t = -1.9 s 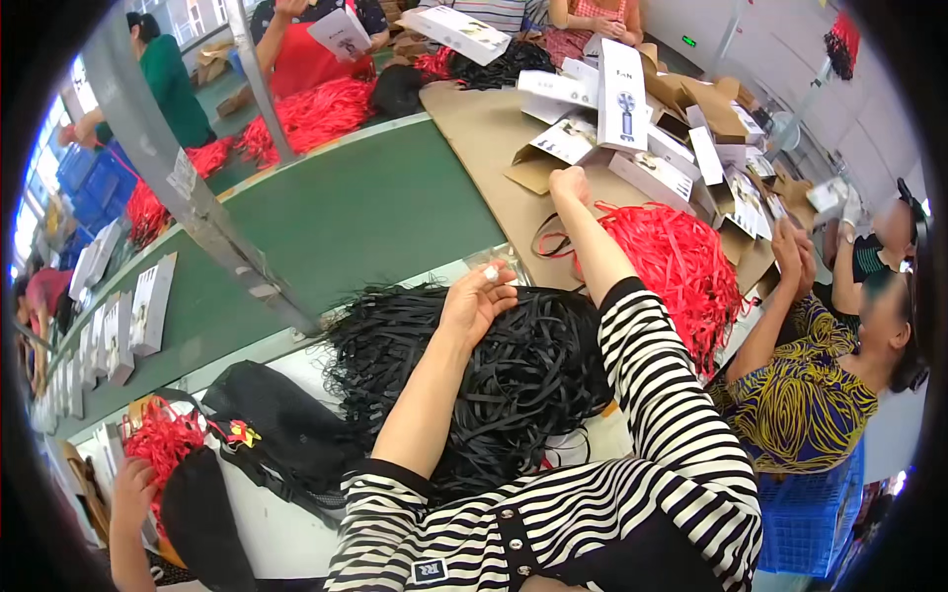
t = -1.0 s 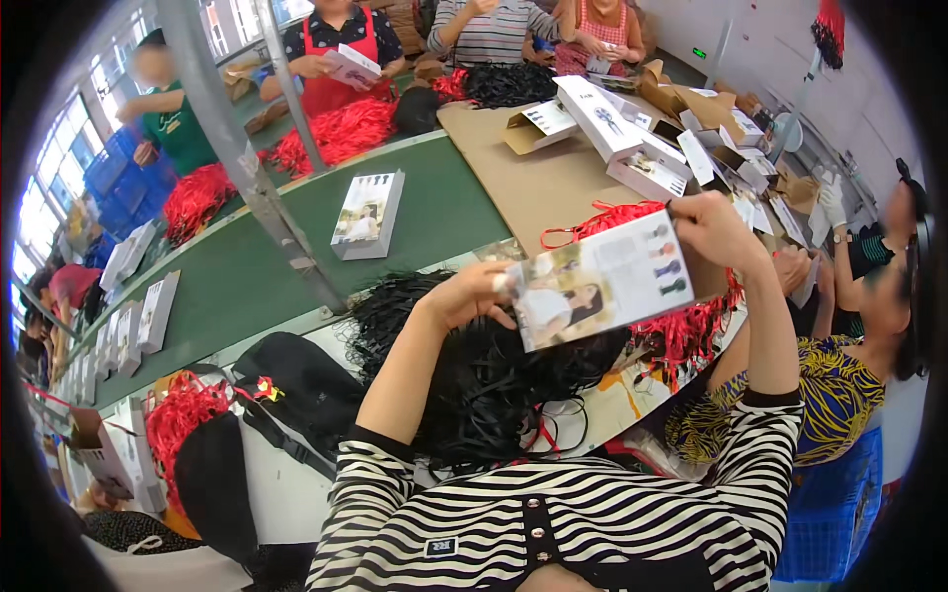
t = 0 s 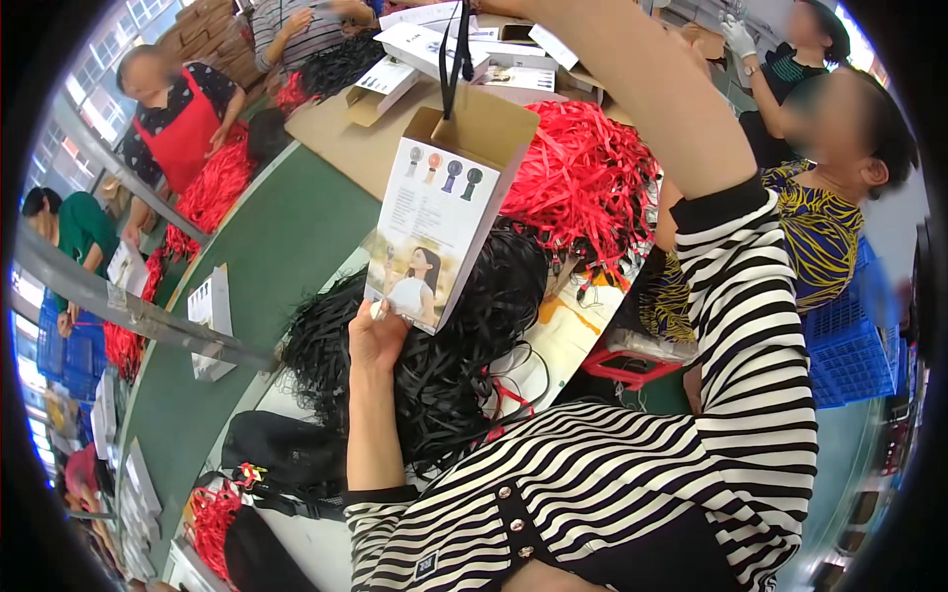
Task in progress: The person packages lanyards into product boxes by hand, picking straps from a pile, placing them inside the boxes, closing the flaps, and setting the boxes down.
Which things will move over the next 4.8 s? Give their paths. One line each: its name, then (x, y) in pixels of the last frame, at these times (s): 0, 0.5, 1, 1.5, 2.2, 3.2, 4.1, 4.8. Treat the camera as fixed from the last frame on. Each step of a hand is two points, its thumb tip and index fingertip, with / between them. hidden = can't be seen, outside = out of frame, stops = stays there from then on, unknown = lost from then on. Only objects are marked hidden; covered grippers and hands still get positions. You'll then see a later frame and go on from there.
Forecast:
white printed product box: (441, 222) (427, 220) (332, 204) (263, 199) (295, 175) (177, 370) stops
black lanyard strap: (456, 59) (461, 104) (330, 87) hidden hidden hidden hidden hidden
black lanyard strap: hidden hidden hidden hidden hidden (447, 228) (358, 106) (383, 190)
left hand: (383, 303)/(392, 274) (379, 305)/(388, 270) (326, 299)/(338, 264) (269, 286)/(282, 271) (312, 206)/(317, 207) (397, 245)/(401, 234) (294, 116)/(316, 71) (319, 202)/(314, 171)
right hand: outside (439, 80)/(438, 78) (489, 174)/(480, 167) (480, 241)/(473, 234) (485, 241)/(474, 233) (497, 205)/(489, 193) (514, 122)/(499, 111) (420, 196)/(398, 196)

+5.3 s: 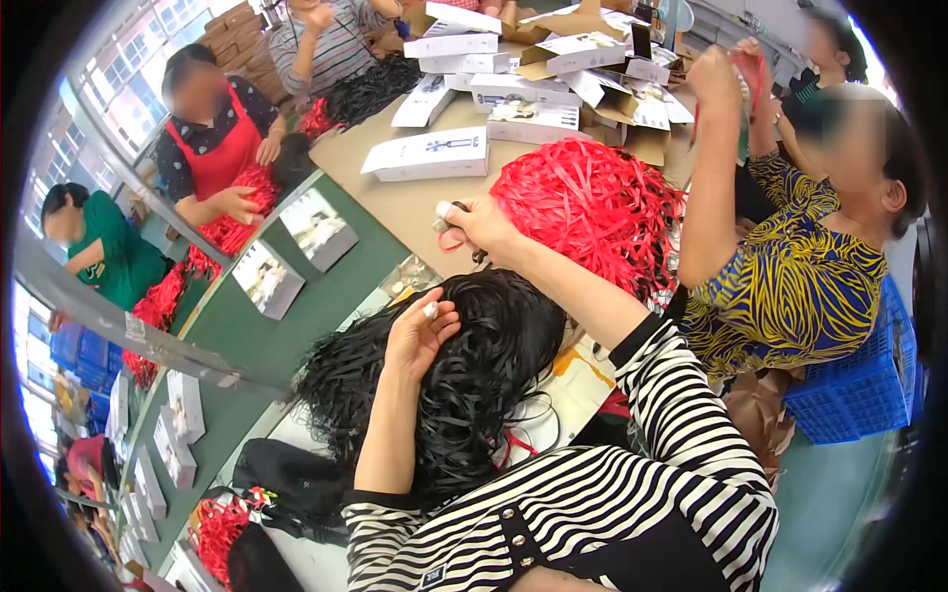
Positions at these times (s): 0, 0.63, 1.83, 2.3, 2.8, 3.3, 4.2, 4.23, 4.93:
white printed product box: (427, 154) (430, 159) (395, 204) (397, 221) (438, 228) (429, 235) (398, 224) (398, 226) (425, 230)
black lanyard strap: (474, 244) hidden hidden hidden (488, 50) (457, 147) (447, 178) (445, 180) (461, 134)
left hand: (433, 304)/(440, 291) (436, 310)/(446, 297) (375, 281)/(376, 258) (383, 304)/(395, 279) (402, 302)/(401, 276) (398, 307)/(401, 273) (392, 297)/(396, 278) (391, 298)/(395, 278) (408, 300)/(398, 271)
right hand: (438, 206)/(439, 227) (462, 121)/(463, 123) (400, 227)/(396, 241) (416, 239)/(415, 237) (477, 1)/(464, 23) (428, 118)/(449, 111) (476, 216)/(485, 159) (468, 217)/(478, 163) (480, 99)/(467, 91)

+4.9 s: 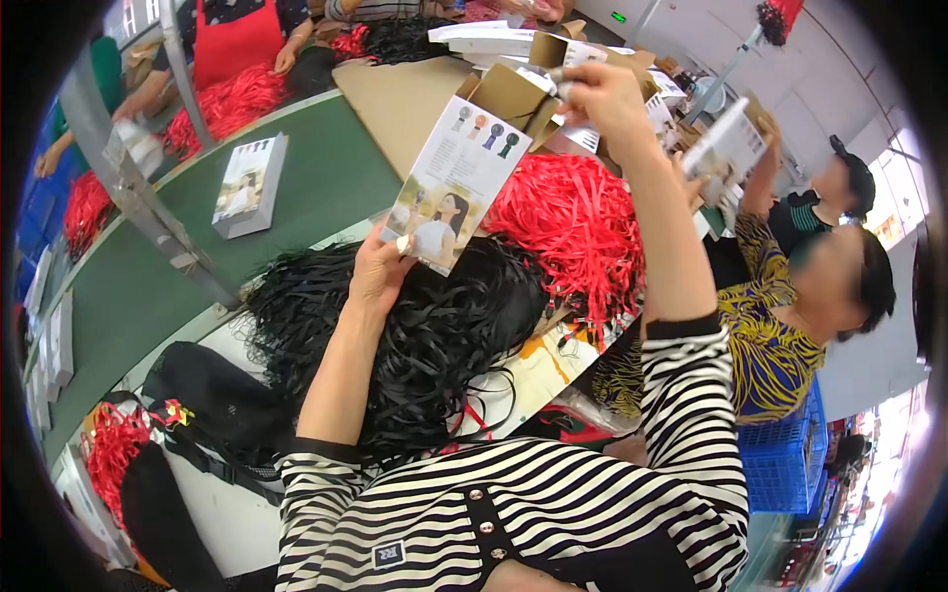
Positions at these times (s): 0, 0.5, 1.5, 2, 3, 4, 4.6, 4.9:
white printed product box: (462, 178) (460, 175) (331, 132) (287, 175) (287, 175) hidden hidden hidden
white printed product box: hidden hidden hidden hidden (564, 133) (488, 123) (484, 188) (538, 214)
black lanyard strap: hidden hidden hidden (456, 235) (523, 119) (423, 212) (530, 214) (587, 221)
left hand: (411, 238)/(404, 209) (414, 239)/(409, 206) (311, 165)/(303, 169) (392, 217)/(393, 209) (456, 112)/(479, 68) (372, 227)/(378, 218) (321, 190)/(364, 179) (420, 227)/(416, 200)
right hand: (567, 91)/(555, 80) (555, 83)/(545, 64) (473, 262)/(469, 252) (487, 250)/(486, 240) (672, 163)/(666, 150) (458, 154)/(457, 163) (518, 225)/(525, 228) (576, 237)/(578, 241)

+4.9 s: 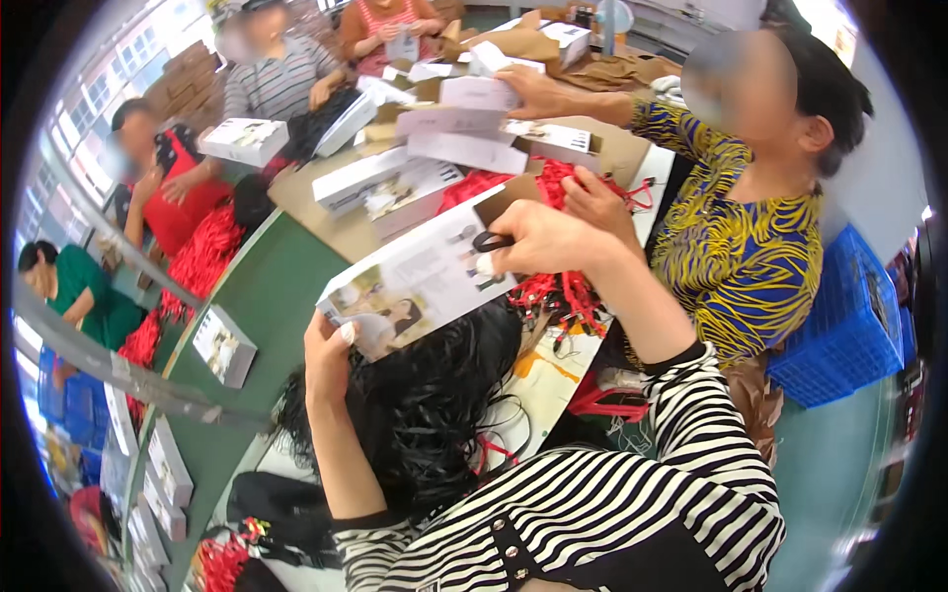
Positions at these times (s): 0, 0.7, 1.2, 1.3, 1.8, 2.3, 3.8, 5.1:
white printed product box: (415, 281) (380, 283) (368, 285) (339, 278) (238, 337) (232, 357) (232, 357) hidden
black lanyard strap: (492, 241) (416, 156) (380, 181) (338, 166) hidden hidden hidden hidden
black lanyard strap: hidden hidden hidden hidden hidden (390, 312) (400, 286) hidden
left hand: (355, 324)/(352, 296) (345, 342)/(347, 309) (332, 340)/(335, 314) (314, 330)/(319, 310) (244, 343)/(251, 340) (343, 320)/(349, 312) (335, 302)/(334, 240) (381, 316)/(386, 301)
right hand: (485, 265)/(497, 263) (389, 102)/(380, 121) (423, 138)/(413, 126) (439, 176)/(428, 158) (450, 341)/(443, 331) (437, 329)/(428, 320) (451, 282)/(451, 182) (368, 198)/(369, 195)

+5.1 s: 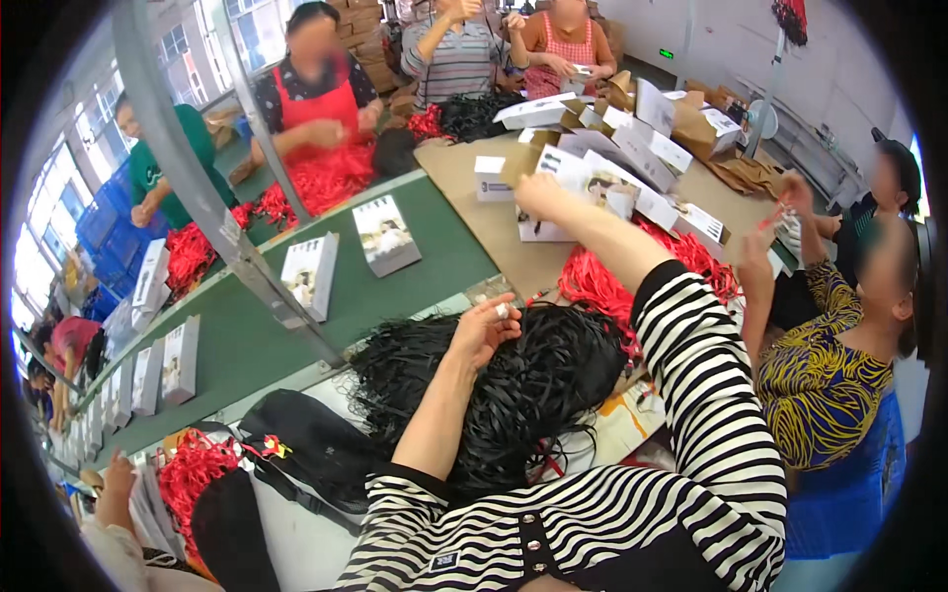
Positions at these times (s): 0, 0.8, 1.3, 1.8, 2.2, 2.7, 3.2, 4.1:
white printed product box: (582, 179) (526, 251) (517, 242) (511, 239) (382, 223) (316, 282) (293, 302) (293, 302)
black lanyard strap: hidden (526, 189) (551, 120) (504, 155) hidden hidden hidden hidden
black lanyard strap: hidden hidden hidden hidden hidden hidden (478, 312) (549, 244)
left hand: (503, 307)/(510, 296) (499, 296)/(472, 267) (479, 298)/(483, 281) (473, 292)/(482, 280) (377, 267)/(383, 259) (353, 267)/(326, 266) (434, 295)/(435, 288) (551, 302)/(563, 254)
right hand: (526, 200)/(527, 198) (528, 172)/(521, 171) (544, 101)/(547, 102) (548, 132)/(535, 126) (565, 315)/(551, 311) (573, 361)/(565, 356) (521, 320)/(512, 312) (587, 195)/(566, 165)

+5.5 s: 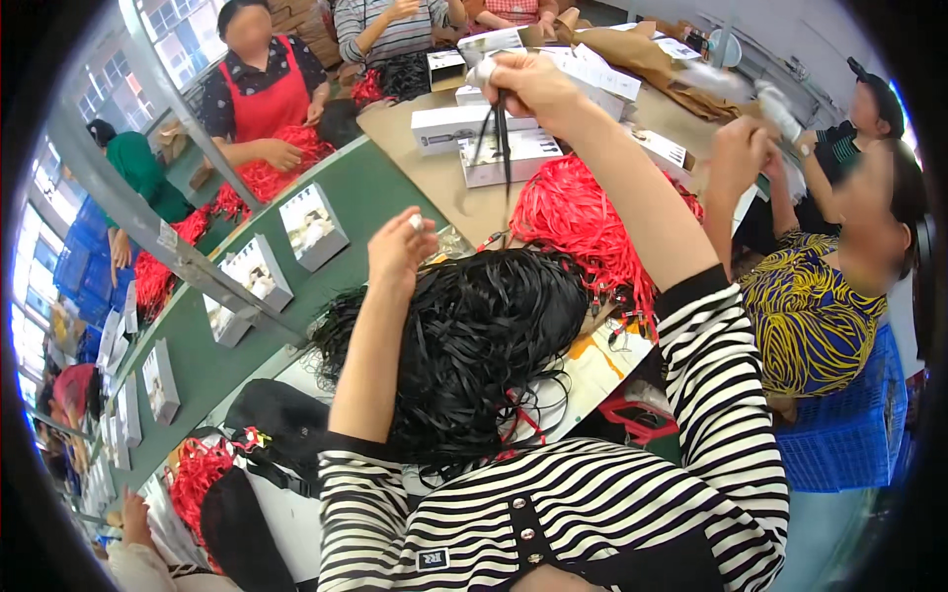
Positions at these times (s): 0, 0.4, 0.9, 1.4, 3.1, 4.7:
white printed product box: (511, 155) (511, 155) (513, 157) (467, 138) (420, 208) (340, 215)
black lanyard strap: (499, 141) (490, 246) (519, 209) (520, 208) (426, 82) hidden
left hand: (414, 220)/(416, 209) (440, 217)/(442, 210) (496, 168)/(481, 145) (423, 189)/(409, 134) (420, 276)/(373, 234) (394, 203)/(368, 205)
right hand: (485, 72)/(479, 82) (493, 209)/(500, 216) (489, 248)/(493, 249) (493, 241)/(493, 239) outside (532, 287)/(528, 288)

